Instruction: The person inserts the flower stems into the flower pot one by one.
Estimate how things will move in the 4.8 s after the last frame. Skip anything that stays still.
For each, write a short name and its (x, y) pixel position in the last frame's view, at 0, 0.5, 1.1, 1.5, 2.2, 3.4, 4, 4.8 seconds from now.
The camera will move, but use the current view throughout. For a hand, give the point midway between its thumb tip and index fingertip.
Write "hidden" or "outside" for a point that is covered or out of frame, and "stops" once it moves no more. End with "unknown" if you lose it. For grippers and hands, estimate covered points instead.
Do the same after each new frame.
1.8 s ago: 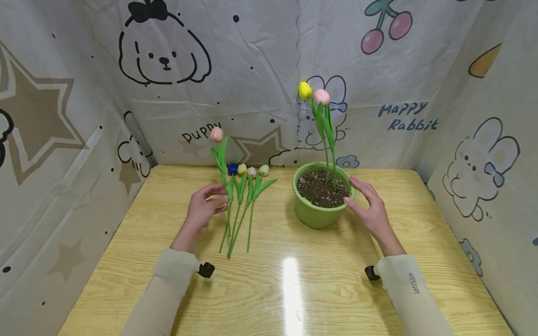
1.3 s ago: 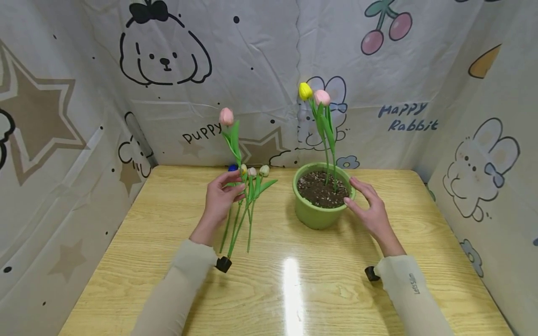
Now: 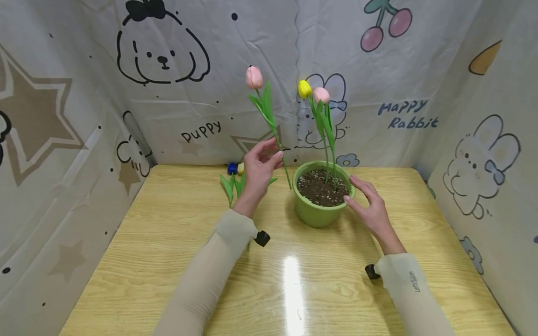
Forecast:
pink tulip: (273, 126) (291, 122) (302, 126) (307, 128) (314, 129) (317, 135) stops
left hand: (280, 147) (296, 139) (306, 143) (310, 146) (316, 148) (317, 157) (317, 159) (312, 159)

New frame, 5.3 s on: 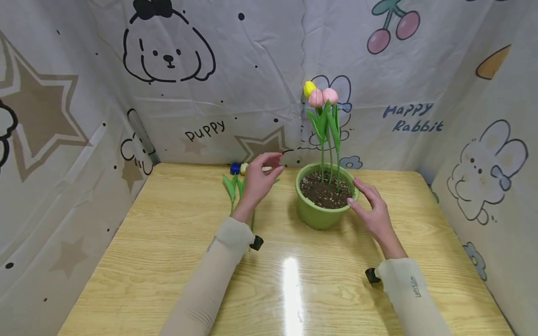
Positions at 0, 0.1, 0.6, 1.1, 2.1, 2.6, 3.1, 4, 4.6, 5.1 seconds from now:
blue tulip: (233, 199) (233, 199) (233, 199) (233, 199) (230, 200) (230, 199) (228, 193) (234, 182) (248, 175) (267, 161)
left hand: (282, 161) (272, 163) (236, 188) (226, 203) (231, 210) (230, 209) (230, 210) (236, 201) (250, 196) (269, 184)

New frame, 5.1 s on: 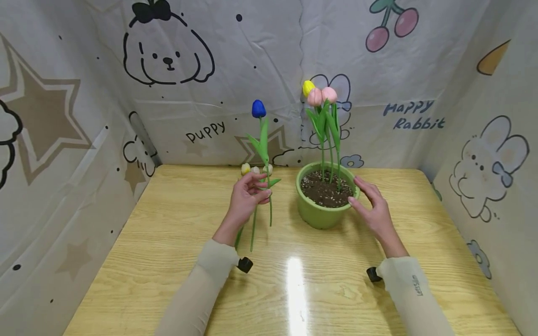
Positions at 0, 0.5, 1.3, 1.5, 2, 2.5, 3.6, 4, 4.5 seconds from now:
blue tulip: (266, 161) (275, 143) (293, 127) (294, 130) (304, 134) (307, 135) (324, 140) (318, 141) (317, 138)
left hand: (269, 184) (280, 165) (299, 147) (301, 149) (309, 153) (311, 156) (316, 164) stops

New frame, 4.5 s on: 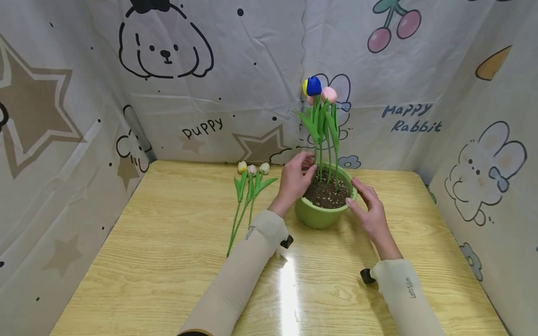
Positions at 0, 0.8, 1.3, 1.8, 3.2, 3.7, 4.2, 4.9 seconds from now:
left hand: (314, 161) (314, 163) (314, 166) (313, 168) (314, 168) (307, 165) (284, 167) (228, 191)

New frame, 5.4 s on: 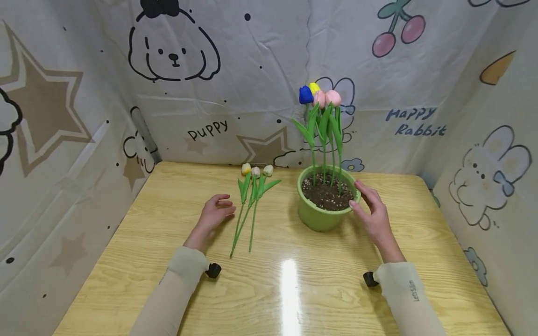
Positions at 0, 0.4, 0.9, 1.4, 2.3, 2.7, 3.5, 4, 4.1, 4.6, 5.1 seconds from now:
cream-yellow tulip: (243, 202) (243, 202) (243, 202) (244, 202) (241, 201) (242, 199) (241, 186) (247, 178) (248, 176) (257, 162) (275, 145)
left hand: (234, 201) (240, 205) (242, 209) (241, 211) (239, 210) (240, 209) (241, 200) (247, 191) (250, 189) (260, 181) (277, 166)

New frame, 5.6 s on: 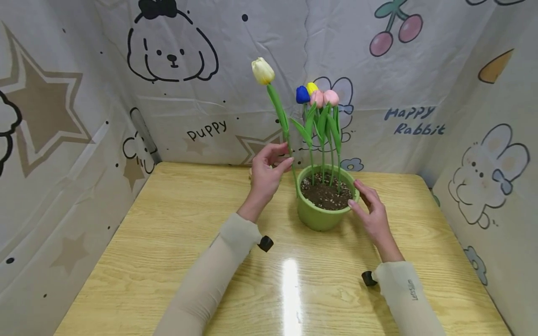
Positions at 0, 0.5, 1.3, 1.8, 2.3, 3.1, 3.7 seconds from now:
cream-yellow tulip: (286, 130) (294, 125) (301, 128) (309, 129) (321, 133) (326, 137) (333, 142)
left hand: (290, 152) (298, 146) (302, 149) (310, 148) (321, 151) (327, 159) (330, 164)

